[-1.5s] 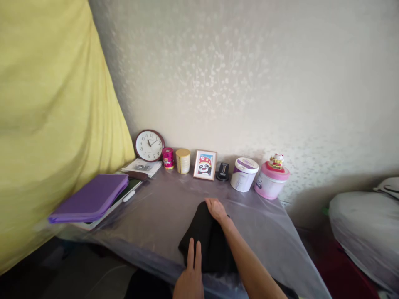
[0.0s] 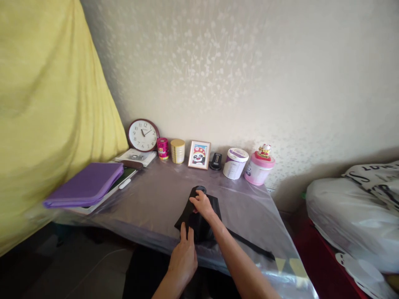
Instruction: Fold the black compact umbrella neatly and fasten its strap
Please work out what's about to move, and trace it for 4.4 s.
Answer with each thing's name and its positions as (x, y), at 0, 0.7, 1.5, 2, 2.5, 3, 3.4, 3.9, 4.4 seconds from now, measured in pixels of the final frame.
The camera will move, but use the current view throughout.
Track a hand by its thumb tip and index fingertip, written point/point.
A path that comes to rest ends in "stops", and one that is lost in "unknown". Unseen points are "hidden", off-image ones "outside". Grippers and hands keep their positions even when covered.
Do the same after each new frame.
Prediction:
left hand: (189, 247)/(192, 226) (192, 247)/(196, 222) (186, 247)/(190, 218) (187, 245)/(189, 219) (188, 245)/(188, 219) (189, 243)/(188, 219) (188, 243)/(188, 219) (186, 248)/(188, 227) (189, 249)/(187, 229)
right hand: (191, 199)/(194, 192) (186, 207)/(183, 205) (195, 187)/(191, 189) (221, 194)/(217, 198) (212, 201)/(208, 200) (207, 202)/(205, 200) (205, 196)/(203, 191) (190, 198)/(200, 189) (189, 201)/(196, 189)

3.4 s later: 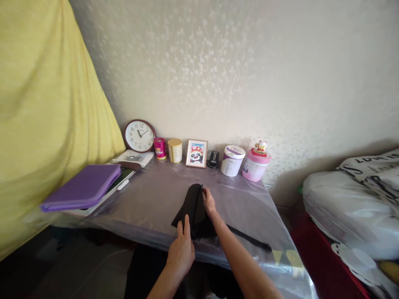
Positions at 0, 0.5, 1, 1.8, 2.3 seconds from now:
black compact umbrella: (196, 212) (194, 213) (194, 215) (194, 217) (198, 221)
left hand: (187, 240)/(186, 217) (185, 245)/(187, 225) (188, 246)/(186, 226) (207, 250)/(204, 242) (208, 259)/(206, 254)
right hand: (203, 194)/(201, 189) (188, 196)/(197, 187) (187, 199)/(194, 187) (187, 205)/(199, 194) (197, 206)/(208, 196)

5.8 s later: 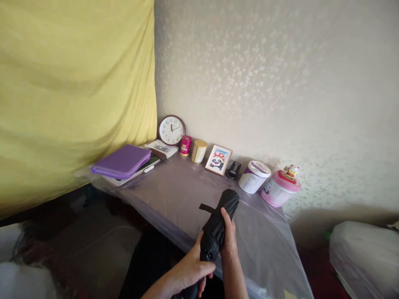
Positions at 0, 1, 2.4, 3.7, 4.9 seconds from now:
black compact umbrella: (216, 228) (213, 215) (212, 217) (212, 217) (208, 213)
left hand: (214, 266)/(209, 231) (205, 233)/(207, 209) (201, 236)/(204, 214) (184, 240)/(202, 218) (181, 229)/(190, 208)
right hand: (225, 210)/(220, 209) (215, 211)/(225, 204) (208, 206)/(207, 206) (246, 231)/(242, 229) (254, 243)/(248, 239)

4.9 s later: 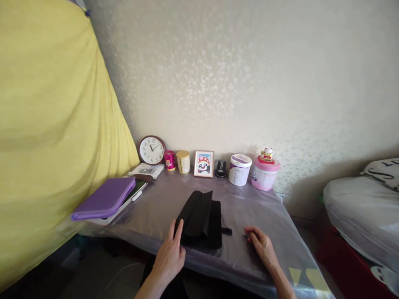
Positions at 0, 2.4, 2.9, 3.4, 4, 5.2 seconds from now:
black compact umbrella: (201, 219) (228, 227) (235, 234) (236, 236) (234, 234) (233, 231)
left hand: (177, 245)/(181, 220) (216, 254)/(215, 235) (211, 258)/(210, 230) (211, 261)/(210, 233) (210, 267)/(216, 238) (215, 273)/(225, 236)
right hand: (250, 232)/(245, 231) (274, 261)/(278, 266) (279, 260)/(282, 267) (250, 225)/(239, 212) (220, 212)/(216, 212) (220, 228)/(214, 226)

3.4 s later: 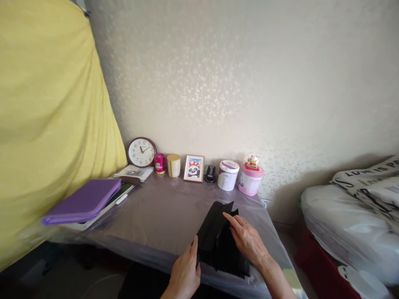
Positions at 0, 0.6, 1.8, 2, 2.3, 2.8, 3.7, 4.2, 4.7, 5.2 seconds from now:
black compact umbrella: (220, 238) (219, 237) (218, 234) (218, 237) (218, 237) (221, 234) (217, 232) stops
left hand: (195, 264)/(196, 236) (194, 270)/(201, 242) (198, 277)/(210, 239) (197, 272)/(210, 239) (196, 270)/(211, 238) (197, 271)/(210, 235) (198, 274)/(205, 239) (199, 266)/(210, 240) (200, 270)/(208, 238) (199, 263)/(208, 235)
right hand: (234, 227)/(224, 215) (207, 215)/(202, 215) (206, 231)/(200, 229) (207, 217)/(204, 218) (214, 203)/(213, 207) (245, 224)/(244, 225) (204, 214)/(204, 211) (201, 218)/(198, 216) (203, 231)/(197, 233) (201, 219)/(198, 221)

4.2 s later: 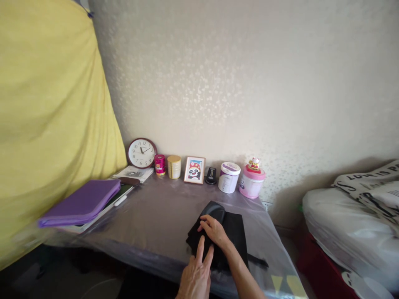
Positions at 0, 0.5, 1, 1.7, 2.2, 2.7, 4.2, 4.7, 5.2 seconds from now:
left hand: (201, 273)/(212, 245) (201, 276)/(210, 243) (200, 269)/(209, 239) (198, 277)/(209, 238) (201, 279)/(207, 237) (203, 275)/(205, 246) (202, 270)/(208, 235) (202, 270)/(208, 235) (204, 264)/(206, 234)
right hand: (202, 222)/(199, 220) (204, 235)/(198, 237) (203, 222)/(199, 224) (230, 204)/(228, 203) (233, 233)/(233, 230) (206, 214)/(207, 212) (205, 217)/(201, 218) unknown

